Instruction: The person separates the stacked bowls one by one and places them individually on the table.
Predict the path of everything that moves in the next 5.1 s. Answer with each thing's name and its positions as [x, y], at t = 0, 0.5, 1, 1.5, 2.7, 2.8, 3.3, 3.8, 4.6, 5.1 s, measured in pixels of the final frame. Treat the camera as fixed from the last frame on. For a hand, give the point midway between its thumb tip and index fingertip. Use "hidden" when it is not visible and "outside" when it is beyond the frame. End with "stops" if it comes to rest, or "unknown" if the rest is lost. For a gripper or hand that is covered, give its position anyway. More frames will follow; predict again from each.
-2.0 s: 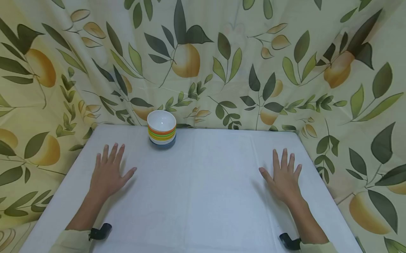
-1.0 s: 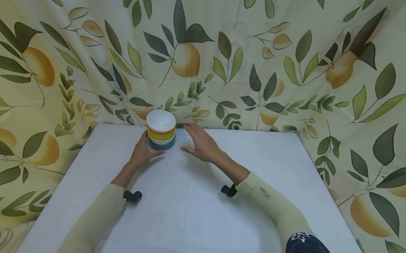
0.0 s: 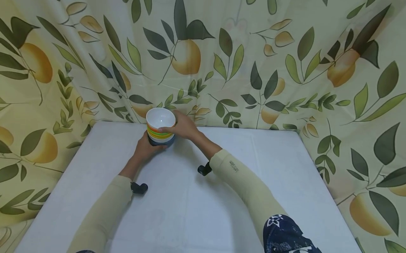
white bowl: [160, 119] [160, 119] [160, 119] [160, 116] [187, 119] [188, 121] [189, 131] [188, 135] [193, 135] [193, 135]
right hand: [171, 120] [169, 120] [170, 120] [170, 116] [196, 119] [198, 121] [200, 130] [200, 135] [194, 124] [177, 120]

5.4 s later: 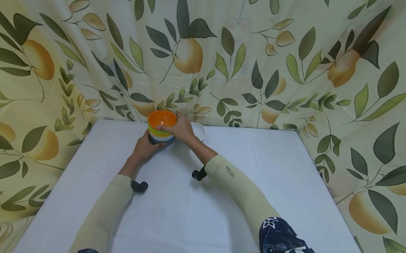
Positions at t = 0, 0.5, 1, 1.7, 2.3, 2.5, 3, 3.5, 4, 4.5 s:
orange bowl: [162, 119] [163, 120] [162, 119] [173, 116] [187, 120] [195, 121] [208, 123] [218, 127] [220, 132] [220, 133]
right hand: [174, 119] [172, 121] [172, 119] [180, 116] [194, 120] [201, 122] [216, 123] [226, 128] [228, 133] [229, 135]

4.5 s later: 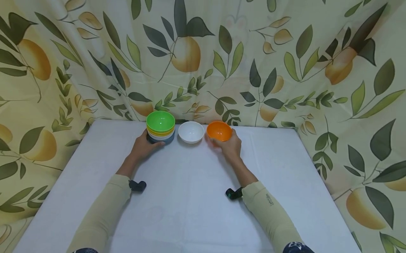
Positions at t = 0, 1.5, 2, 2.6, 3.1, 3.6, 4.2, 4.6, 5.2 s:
green bowl: [160, 121] [160, 121] [158, 122] [157, 122] [158, 121] [157, 119] [169, 120] [186, 124] [214, 124]
right hand: [227, 134] [184, 123] [169, 123] [169, 122] [169, 122] [169, 120] [180, 122] [196, 126] [222, 126]

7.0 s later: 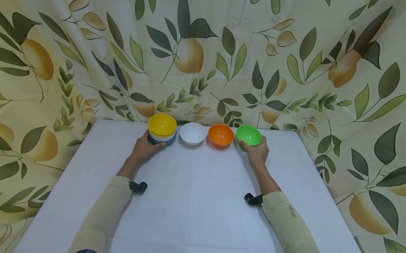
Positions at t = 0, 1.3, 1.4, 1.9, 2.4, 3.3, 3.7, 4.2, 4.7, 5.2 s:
yellow bowl: [162, 125] [162, 125] [162, 125] [162, 125] [161, 124] [162, 126] [171, 151] [176, 155] stops
right hand: [257, 137] [226, 122] [215, 122] [181, 124] [170, 127] [173, 129] [181, 152] [187, 156] [187, 155] [191, 152]

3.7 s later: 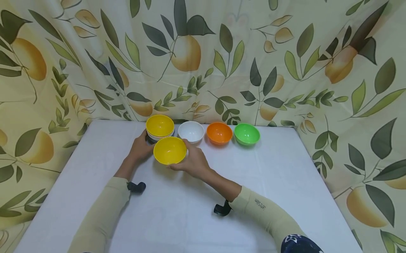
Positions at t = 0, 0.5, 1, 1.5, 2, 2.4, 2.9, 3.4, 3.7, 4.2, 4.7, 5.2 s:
yellow bowl: [160, 125] [160, 125] [160, 125] [160, 125] [160, 125] [160, 125] [161, 125] [161, 125] [162, 125] [162, 122] [170, 124] [196, 139]
right hand: [180, 151] [186, 155] [186, 154] [190, 151] [180, 128] [174, 126] [168, 128] [169, 128] [169, 127] [168, 123] [177, 125] [202, 141]

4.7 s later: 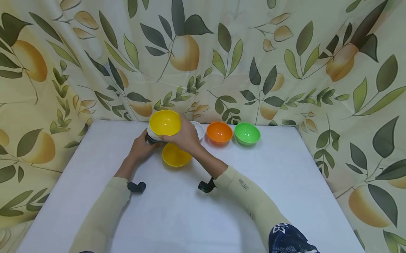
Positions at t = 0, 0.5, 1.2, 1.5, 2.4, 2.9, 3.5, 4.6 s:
yellow bowl: [165, 124] [192, 139] [207, 156] stops
right hand: [176, 125] [201, 141] [216, 158] [217, 158] [215, 150] [194, 132] [173, 124] [170, 133]

